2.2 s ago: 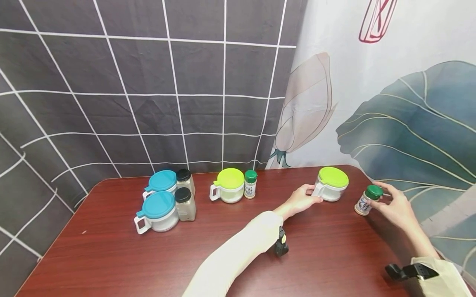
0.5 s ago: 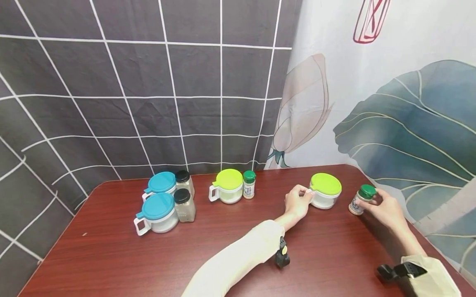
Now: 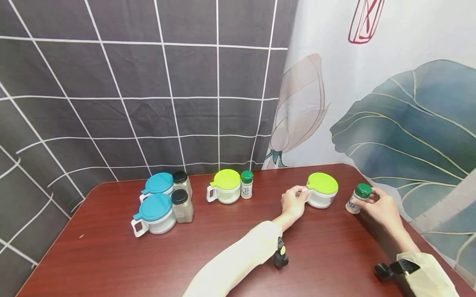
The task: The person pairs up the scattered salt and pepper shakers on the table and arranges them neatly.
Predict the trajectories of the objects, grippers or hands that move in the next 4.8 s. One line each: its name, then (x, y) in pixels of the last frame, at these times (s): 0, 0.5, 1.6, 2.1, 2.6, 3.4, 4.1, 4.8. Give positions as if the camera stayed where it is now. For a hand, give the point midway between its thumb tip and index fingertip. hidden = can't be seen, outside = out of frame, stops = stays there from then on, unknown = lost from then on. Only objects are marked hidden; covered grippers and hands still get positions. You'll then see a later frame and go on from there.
white seasoning jar with lime green lid: (321, 190) (321, 190) (317, 192) (310, 193) (305, 194) (291, 197) (275, 200) (263, 201)
small shaker with dark green cap: (358, 199) (359, 199) (356, 198) (352, 196) (344, 194) (329, 192) (314, 192) (298, 192)
left hand: (313, 190) (312, 191) (309, 193) (301, 194) (294, 195) (279, 199) (264, 203) (250, 206)
right hand: (365, 197) (365, 197) (363, 196) (358, 194) (350, 191) (334, 190) (320, 189) (302, 190)

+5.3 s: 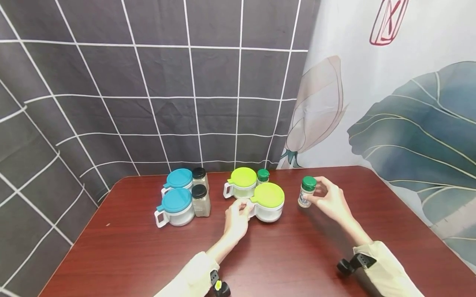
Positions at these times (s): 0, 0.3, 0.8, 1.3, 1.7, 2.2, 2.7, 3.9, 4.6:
white seasoning jar with lime green lid: (268, 202) (261, 203) (255, 203) (250, 204) stops
small shaker with dark green cap: (306, 192) (301, 192) (289, 193) (281, 195) (275, 197) (273, 200) (271, 201) stops
left hand: (255, 206) (249, 207) (242, 208) (237, 209) (236, 208) (234, 210) stops
right hand: (311, 189) (305, 189) (292, 189) (283, 191) (278, 194) (275, 197) (274, 198) stops

